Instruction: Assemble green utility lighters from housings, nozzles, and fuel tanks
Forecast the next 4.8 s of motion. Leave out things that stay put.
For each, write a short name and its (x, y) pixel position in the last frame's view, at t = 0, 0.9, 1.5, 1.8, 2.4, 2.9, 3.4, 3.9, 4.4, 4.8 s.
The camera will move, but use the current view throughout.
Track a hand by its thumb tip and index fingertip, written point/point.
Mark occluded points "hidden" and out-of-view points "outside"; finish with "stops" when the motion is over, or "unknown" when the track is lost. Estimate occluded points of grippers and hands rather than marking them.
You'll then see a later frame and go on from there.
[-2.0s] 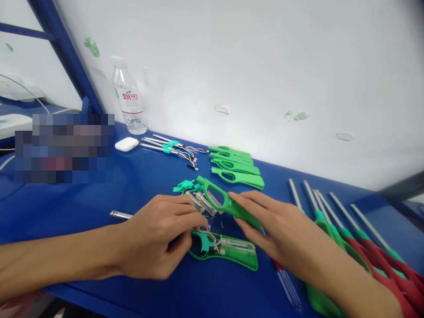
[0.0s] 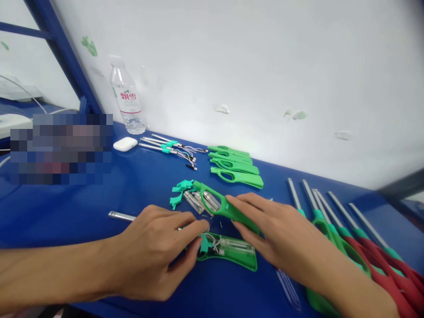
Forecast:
green lighter body with metal nozzle: (211, 246) (204, 246) (199, 246) (198, 246) (198, 246) (200, 246) (201, 246) (202, 246) (201, 247) (205, 249)
green housing cover half: (227, 207) (226, 211) (221, 247) (219, 247) (219, 246) (219, 247) (220, 246) (219, 248) (219, 248) (223, 249)
right hand: (236, 222)/(222, 200) (237, 225)/(220, 205) (230, 255)/(216, 249) (228, 256)/(212, 249) (227, 256)/(211, 244) (228, 255)/(210, 243) (225, 255)/(210, 244) (225, 258)/(210, 245) (226, 257)/(213, 250) (231, 258)/(220, 241)

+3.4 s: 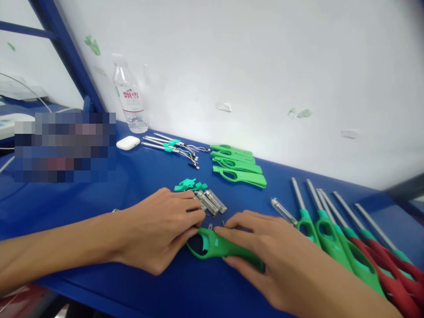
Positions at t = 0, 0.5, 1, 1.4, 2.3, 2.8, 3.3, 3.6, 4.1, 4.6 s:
green lighter body with metal nozzle: (204, 245) (204, 245) (204, 246) (208, 248) (212, 231) (213, 231) (214, 227) (210, 215) (212, 214) (216, 192)
green housing cover half: (223, 246) (222, 247) (221, 247) (226, 249) (227, 230) (228, 229) (236, 232) (228, 215) (227, 214) (237, 194)
left hand: (193, 227)/(191, 235) (188, 235)/(189, 241) (183, 238)/(191, 241) (205, 263)/(200, 237) (212, 231)/(201, 231) (209, 225)/(203, 224) (205, 222)/(218, 206) (203, 214)/(212, 203) (203, 214)/(213, 204) (197, 191)/(203, 174)
right hand: (228, 254)/(213, 243) (228, 257)/(213, 244) (229, 257)/(215, 249) (234, 258)/(223, 241) (227, 238)/(240, 250) (227, 240)/(233, 246) (228, 235)/(236, 249) (227, 228)/(217, 209) (228, 224)/(220, 213) (250, 203)/(239, 196)

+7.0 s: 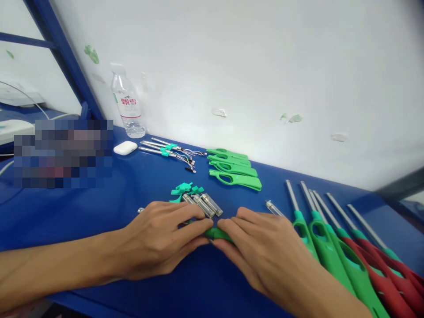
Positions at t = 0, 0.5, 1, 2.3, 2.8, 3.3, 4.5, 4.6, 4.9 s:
green lighter body with metal nozzle: (213, 233) (211, 235) (215, 221) (213, 234) (211, 209) (210, 210) (201, 195) stops
green housing cover half: (221, 233) (219, 235) (233, 222) (238, 234) (234, 209) (232, 211) (218, 195) stops
left hand: (206, 234)/(213, 225) (211, 237)/(209, 228) (206, 225)/(203, 217) (206, 231)/(213, 218) (199, 209)/(204, 199) (196, 210)/(201, 206) (192, 200)/(204, 179) stops
right hand: (216, 235)/(225, 245) (214, 239)/(223, 247) (223, 228)/(232, 231) (217, 221)/(229, 250) (231, 213)/(223, 213) (225, 219)/(223, 225) (238, 225)/(238, 222) (236, 223)/(236, 225) (241, 208)/(244, 215)

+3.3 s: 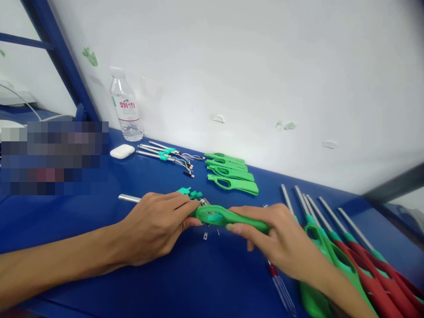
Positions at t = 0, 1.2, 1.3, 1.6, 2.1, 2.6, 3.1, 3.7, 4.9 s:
green lighter body with metal nozzle: (210, 216) (201, 201) (201, 201) (199, 201) (200, 206) (204, 211) (203, 210) (202, 206) (204, 217)
green housing cover half: (232, 217) (217, 200) (217, 201) (215, 200) (216, 206) (220, 212) (220, 211) (217, 206) (216, 214)
left hand: (196, 216)/(200, 211) (192, 206)/(203, 185) (192, 206)/(204, 185) (191, 206)/(203, 184) (190, 210)/(201, 187) (189, 214)/(204, 196) (188, 213)/(203, 194) (189, 210)/(202, 191) (198, 219)/(211, 197)
right hand: (225, 225)/(222, 231) (236, 230)/(236, 227) (234, 228)/(234, 230) (239, 214)/(242, 221) (247, 195)/(242, 195) (242, 197)/(242, 205) (243, 198)/(242, 207) (247, 198)/(237, 203) (233, 221)/(229, 212)

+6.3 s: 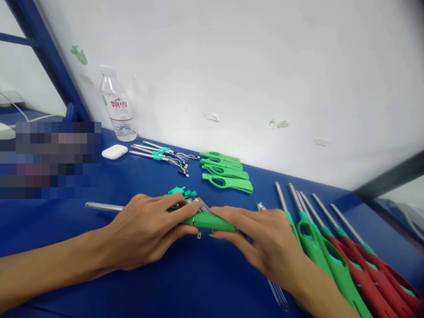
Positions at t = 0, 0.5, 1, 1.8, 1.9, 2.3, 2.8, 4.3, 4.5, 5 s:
green lighter body with metal nozzle: (199, 220) (200, 220) (195, 220) (187, 208) (186, 207) (186, 207) (185, 207) (179, 190) stops
green housing cover half: (210, 219) (210, 218) (206, 222) (198, 205) (197, 205) (197, 205) (196, 204) (203, 185) stops
screwdriver with clear and red handle: (272, 283) (272, 283) (272, 283) (256, 206) (254, 208) (254, 209) (251, 212) (246, 224) stops
left hand: (192, 225)/(202, 206) (191, 223)/(202, 205) (190, 222)/(204, 207) (187, 206)/(194, 196) (186, 206)/(193, 196) (186, 206)/(194, 196) (184, 205)/(192, 195) (161, 200)/(200, 184) (160, 201)/(200, 185) (155, 204)/(201, 188)
right hand: (215, 233)/(210, 214) (221, 234)/(219, 208) (258, 227)/(264, 243) (247, 203)/(242, 204) (246, 206)/(239, 207) (245, 206)/(238, 208) (242, 211)/(235, 211) (227, 193)/(230, 207) (226, 193)/(230, 208) (226, 195)/(226, 206)

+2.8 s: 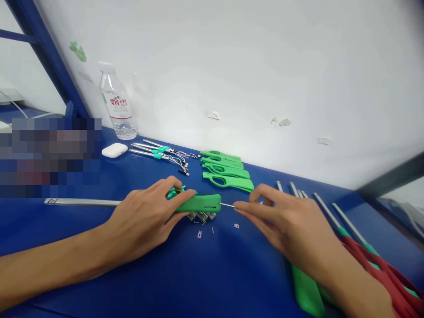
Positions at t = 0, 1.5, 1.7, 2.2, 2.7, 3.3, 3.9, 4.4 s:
green lighter body with metal nozzle: (184, 206) (179, 188) (178, 188) (182, 189) (184, 191) (184, 191) (185, 191) (181, 189)
green housing cover half: (195, 203) (203, 183) (203, 183) (205, 183) (207, 185) (208, 185) (208, 185) (205, 185)
screwdriver with clear and red handle: (252, 211) (247, 223) (249, 222) (249, 222) (248, 224) (247, 228) (246, 236) (242, 242)
left hand: (184, 204)/(191, 194) (160, 199)/(200, 183) (159, 200)/(200, 183) (154, 202)/(201, 187) (156, 202)/(204, 189) (157, 202)/(203, 190) (157, 203)/(204, 191) (161, 201)/(202, 184)
right hand: (242, 210)/(235, 210) (228, 192)/(231, 206) (227, 191)/(231, 207) (227, 194)/(226, 205) (227, 194)/(225, 204) (229, 192)/(224, 202) (231, 191)/(226, 206) (225, 194)/(224, 214)

